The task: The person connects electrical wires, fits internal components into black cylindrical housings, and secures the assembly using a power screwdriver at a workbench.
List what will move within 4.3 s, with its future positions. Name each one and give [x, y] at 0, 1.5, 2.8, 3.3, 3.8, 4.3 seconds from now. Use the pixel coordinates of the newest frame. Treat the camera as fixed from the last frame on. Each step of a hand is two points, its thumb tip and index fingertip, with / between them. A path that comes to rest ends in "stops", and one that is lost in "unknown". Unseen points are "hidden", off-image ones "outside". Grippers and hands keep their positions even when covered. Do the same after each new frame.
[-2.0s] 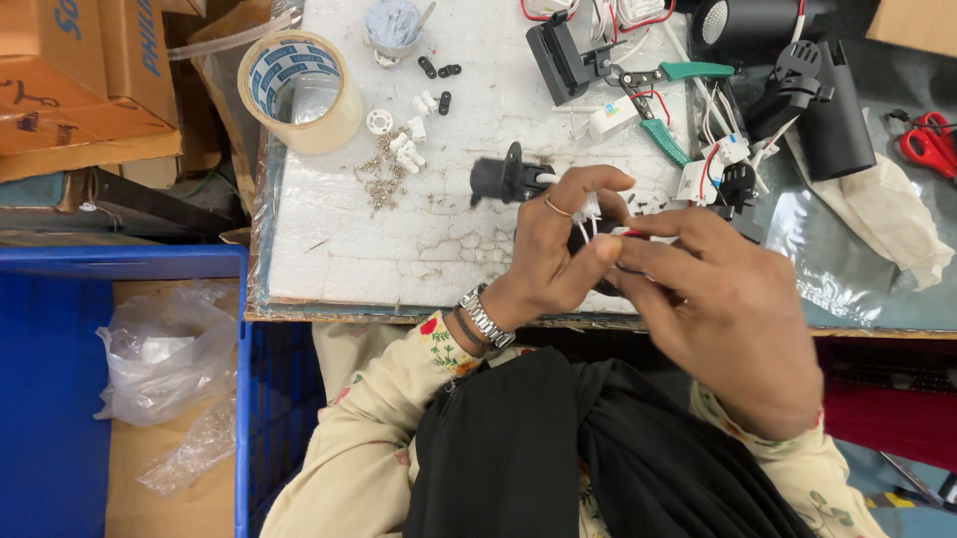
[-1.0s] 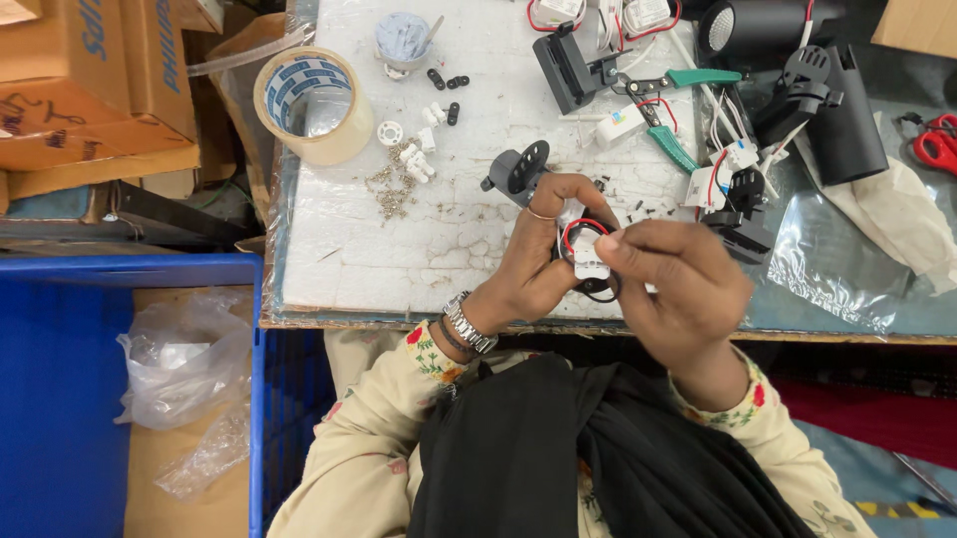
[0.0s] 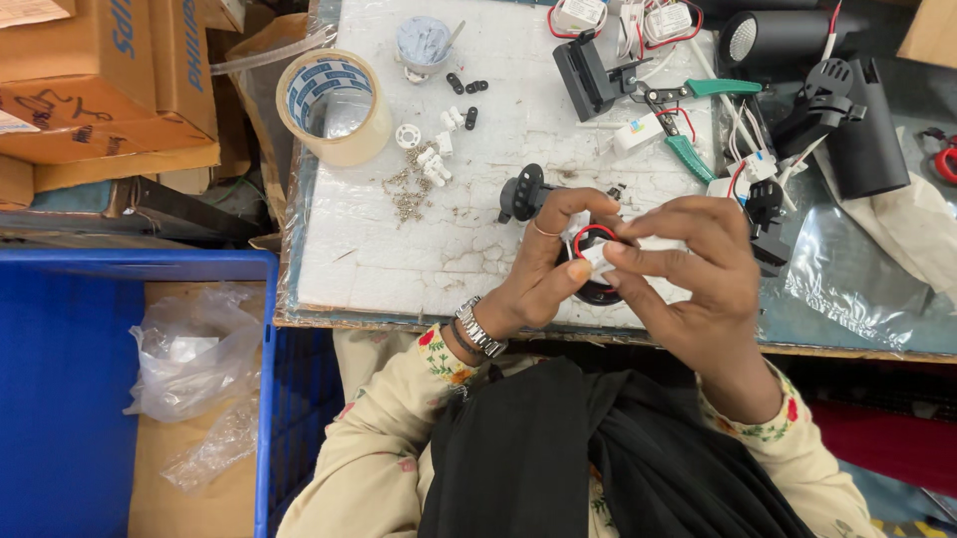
black cylindrical lamp housing: [597, 266] [621, 281] [595, 270] [597, 270] [591, 259] [588, 270]
black track adapter with vented round cap: [523, 196] [525, 222] [494, 246] [501, 237] [502, 235] [476, 232]
white LED driver with wires and connectors: [598, 259] [628, 283] [603, 267] [608, 272] [597, 264] [598, 276]
left hand: [585, 265]/[608, 205] [642, 319]/[637, 213] [623, 307]/[600, 236] [626, 308]/[616, 232] [619, 306]/[608, 252] [611, 318]/[595, 268]
right hand: [611, 269]/[615, 248] [641, 301]/[642, 276] [622, 278]/[621, 254] [630, 277]/[628, 258] [597, 261]/[576, 196] [638, 313]/[645, 253]

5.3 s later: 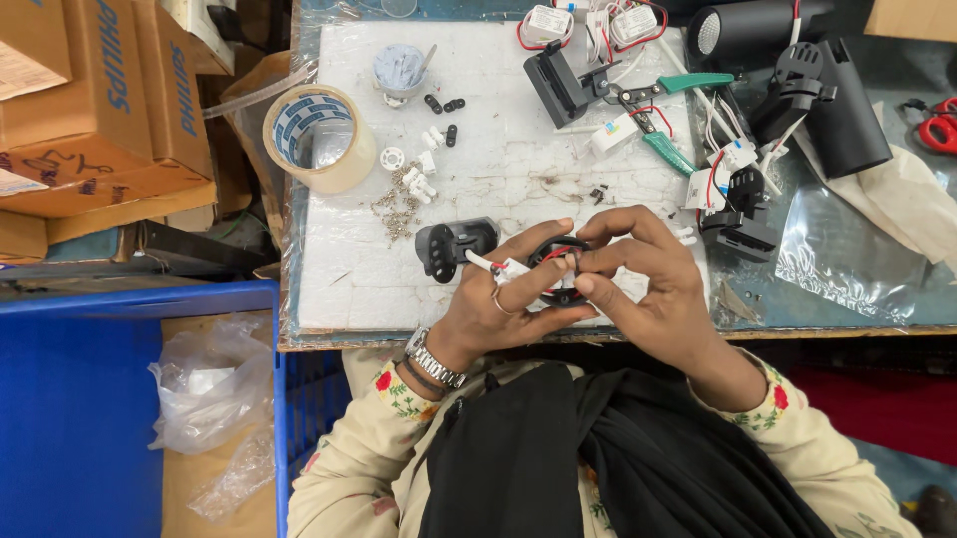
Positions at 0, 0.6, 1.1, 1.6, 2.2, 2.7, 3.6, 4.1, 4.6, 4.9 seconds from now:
black cylindrical lamp housing: [561, 271] [565, 268] [568, 263] [552, 271] [573, 265] [583, 269] [612, 298] [606, 282] [613, 298] [609, 307]
black track adapter with vented round cap: [455, 247] [450, 229] [468, 250] [437, 303] [465, 200] [475, 195] [499, 223] [537, 233] [544, 242] [614, 199]
white LED driver with wires and connectors: [562, 267] [564, 267] [568, 267] [572, 283] [572, 261] [580, 269] [609, 300] [614, 279] [623, 296] [623, 299]
left hand: [590, 315]/[566, 260] [591, 314]/[566, 261] [594, 309]/[546, 240] [579, 329]/[550, 303] [547, 267]/[573, 218] [563, 254]/[582, 215] [571, 277]/[573, 204] [628, 330]/[609, 215] [646, 352]/[603, 203] [641, 351]/[596, 230]
right hand: [580, 282]/[581, 263] [586, 289]/[578, 247] [585, 282]/[580, 245] [575, 297]/[581, 257] [575, 279]/[586, 234] [590, 284]/[589, 257] [608, 310]/[634, 280] [718, 231]/[720, 202] [622, 250]/[590, 252] [626, 249]/[592, 245]

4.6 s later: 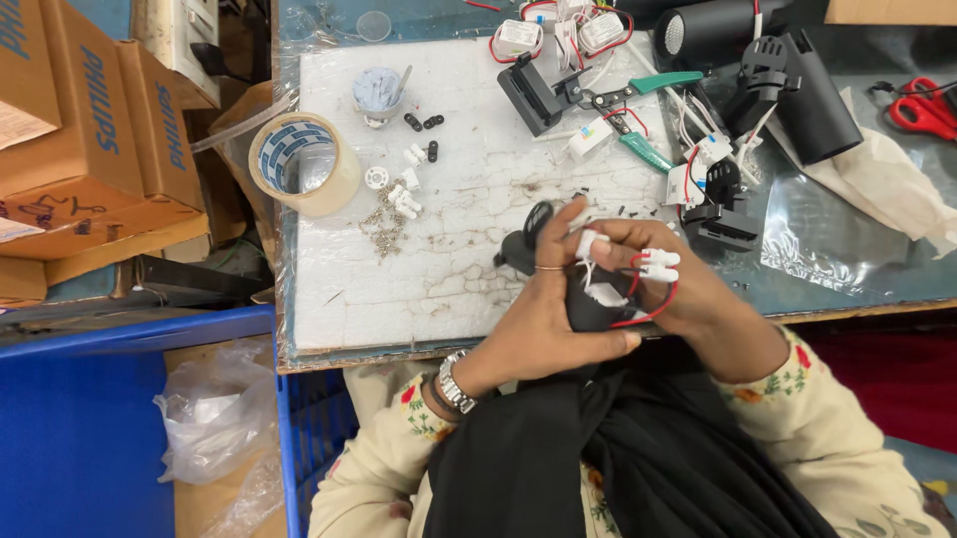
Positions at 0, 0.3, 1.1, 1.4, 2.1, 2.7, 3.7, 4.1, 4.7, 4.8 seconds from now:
black cylindrical lamp housing: [595, 293] [593, 302] [545, 292] [550, 285] [549, 287] [536, 293] [535, 302] [539, 295] [527, 292] [526, 290]
black track adapter with vented round cap: [525, 242] [589, 194] [542, 229] [555, 217] [548, 227] [550, 226] [551, 227] [553, 219] [537, 221] [537, 220]
white LED driver with wires and connectors: [607, 290] [606, 293] [595, 290] [600, 279] [583, 285] [560, 292] [561, 311] [566, 306] [550, 302] [548, 302]
left hand: [631, 344]/[578, 199] [628, 343]/[575, 227] [576, 323]/[589, 223] [575, 317]/[604, 231] [586, 317]/[585, 244] [578, 323]/[525, 266] [569, 335]/[551, 257] [569, 332]/[562, 258] [555, 327]/[553, 256] [556, 326]/[553, 254]
right hand: [603, 245]/[574, 248] [604, 243]/[573, 242] [631, 294]/[610, 260] [609, 272]/[613, 254] [592, 310]/[595, 295] [590, 307]/[601, 289] [610, 318]/[570, 291] [585, 314]/[581, 289] [600, 300]/[545, 297] [595, 301]/[542, 296]

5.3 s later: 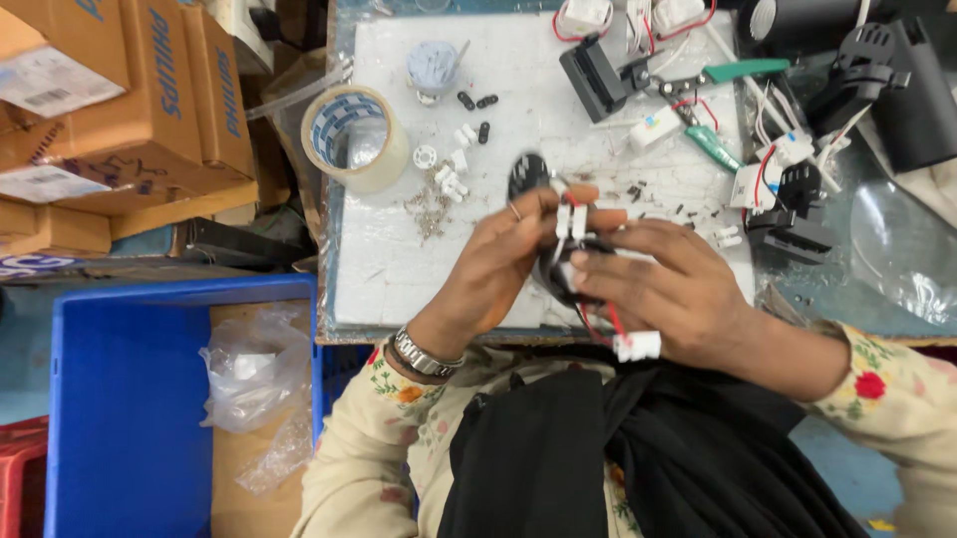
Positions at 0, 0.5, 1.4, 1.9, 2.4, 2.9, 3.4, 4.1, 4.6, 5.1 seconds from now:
black cylindrical lamp housing: [573, 269] [595, 280] [574, 265] [562, 258] [578, 277] [572, 266] [583, 268] [571, 257] [571, 257] [581, 263]
black track adapter with vented round cap: [531, 182] [539, 179] [523, 203] [510, 211] [530, 199] [508, 163] [538, 175] [523, 154] [515, 119] [563, 114]
white LED driver with wires and connectors: [591, 285] [599, 299] [589, 295] [587, 285] [582, 316] [574, 302] [582, 292] [603, 292] [581, 232] [599, 244]
left hand: [542, 243]/[585, 205] [592, 239]/[605, 220] [556, 265]/[592, 218] [471, 242]/[472, 228] [526, 248]/[506, 160] [541, 234]/[486, 174] [572, 217]/[521, 193] [559, 185]/[504, 187] [481, 115]/[462, 107] [519, 109]/[504, 88]
right hand: [603, 313]/[586, 281] [612, 299]/[603, 272] [627, 300]/[594, 274] [636, 298]/[586, 267] [624, 321]/[585, 290] [614, 310]/[579, 273] [585, 319]/[621, 259] [586, 341]/[623, 341] [583, 272]/[596, 245] [598, 261]/[603, 221]

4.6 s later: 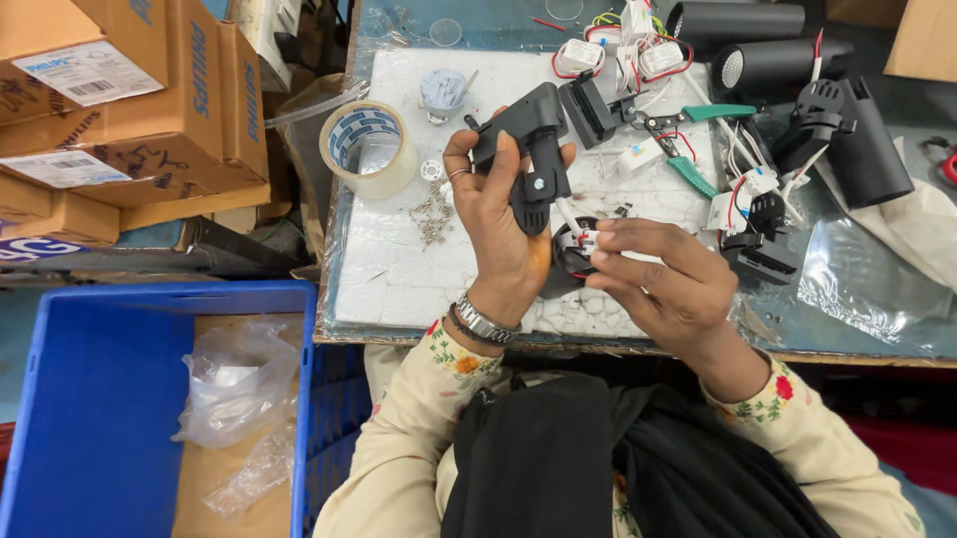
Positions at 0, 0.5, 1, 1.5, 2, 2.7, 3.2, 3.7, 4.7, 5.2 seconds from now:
black cylindrical lamp housing: [576, 250] [589, 261] [590, 254] [597, 262] [595, 258] [579, 251] [586, 270] [601, 271] [597, 267] [601, 281]
black track adapter with vented round cap: [526, 146] [570, 143] [568, 151] [588, 175] [594, 190] [582, 167] [632, 196] [698, 231] [685, 231] [672, 215]
white LED driver with wires and connectors: [583, 244] [599, 255] [595, 250] [587, 271] hidden hidden hidden hidden hidden hidden
left hand: [498, 141]/[480, 134] [533, 136]/[520, 119] [570, 167]/[527, 154] [573, 189]/[537, 159] [589, 206]/[550, 185] [572, 173]/[555, 147] [605, 202]/[587, 118] [626, 302]/[614, 230] [613, 301]/[605, 242] [606, 274]/[618, 241]
right hand: [584, 280]/[597, 255] [597, 270]/[603, 234] [611, 255]/[605, 241] [596, 273]/[594, 225] [563, 267]/[542, 224] [617, 202]/[592, 192] [607, 221]/[630, 128] [672, 242]/[728, 166] [663, 243]/[698, 167] [638, 214]/[668, 133]

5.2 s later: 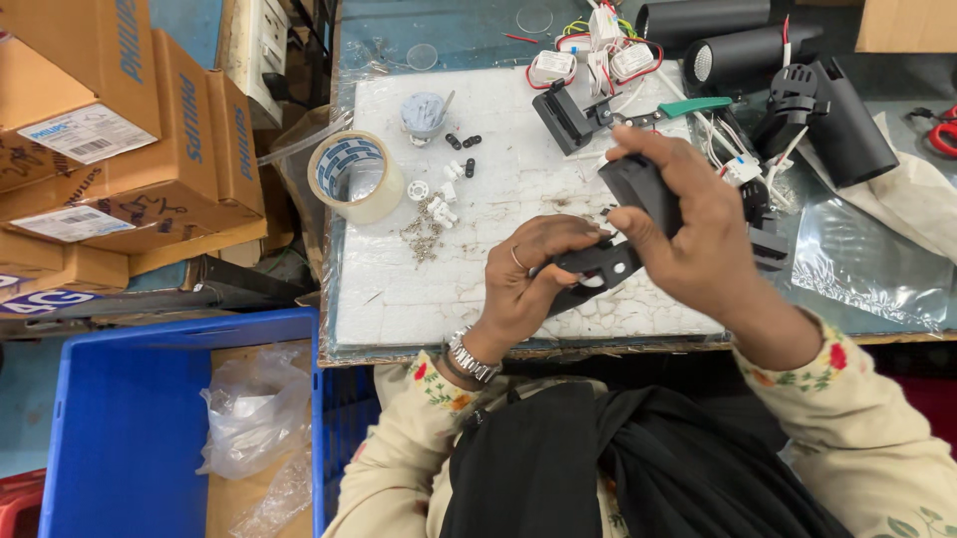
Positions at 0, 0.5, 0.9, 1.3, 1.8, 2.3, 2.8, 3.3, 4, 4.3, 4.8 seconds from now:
black cylindrical lamp housing: [568, 281] [562, 289] [549, 278] [545, 262] [544, 253] [546, 243] [553, 248] [558, 249] [556, 243] [554, 244] [548, 244]
black track adapter with vented round cap: [636, 212] [580, 250] [569, 213] [616, 208] [553, 204] [547, 188] [543, 178] [547, 185] [556, 192] [564, 198] [556, 210]
white LED driver with wires and connectors: hidden hidden [544, 277] [546, 254] [541, 249] [543, 241] [553, 248] hidden hidden hidden hidden
left hand: [579, 274]/[591, 241] [572, 287]/[569, 283] [581, 314]/[532, 230] [590, 280]/[521, 230] [585, 257]/[521, 216] [587, 246]/[519, 207] [592, 251]/[528, 212] [602, 259]/[538, 211] [594, 251]/[529, 207] [587, 253]/[523, 198] [584, 258]/[524, 201]
right hand: [603, 214]/[623, 135] [603, 271]/[558, 211] [574, 214]/[551, 158] [578, 232]/[587, 160] [529, 219]/[527, 186] [527, 179]/[524, 157] [523, 190]/[511, 178] [529, 223]/[523, 200] [534, 217]/[522, 173] [531, 243]/[517, 196] [525, 216]/[517, 199]

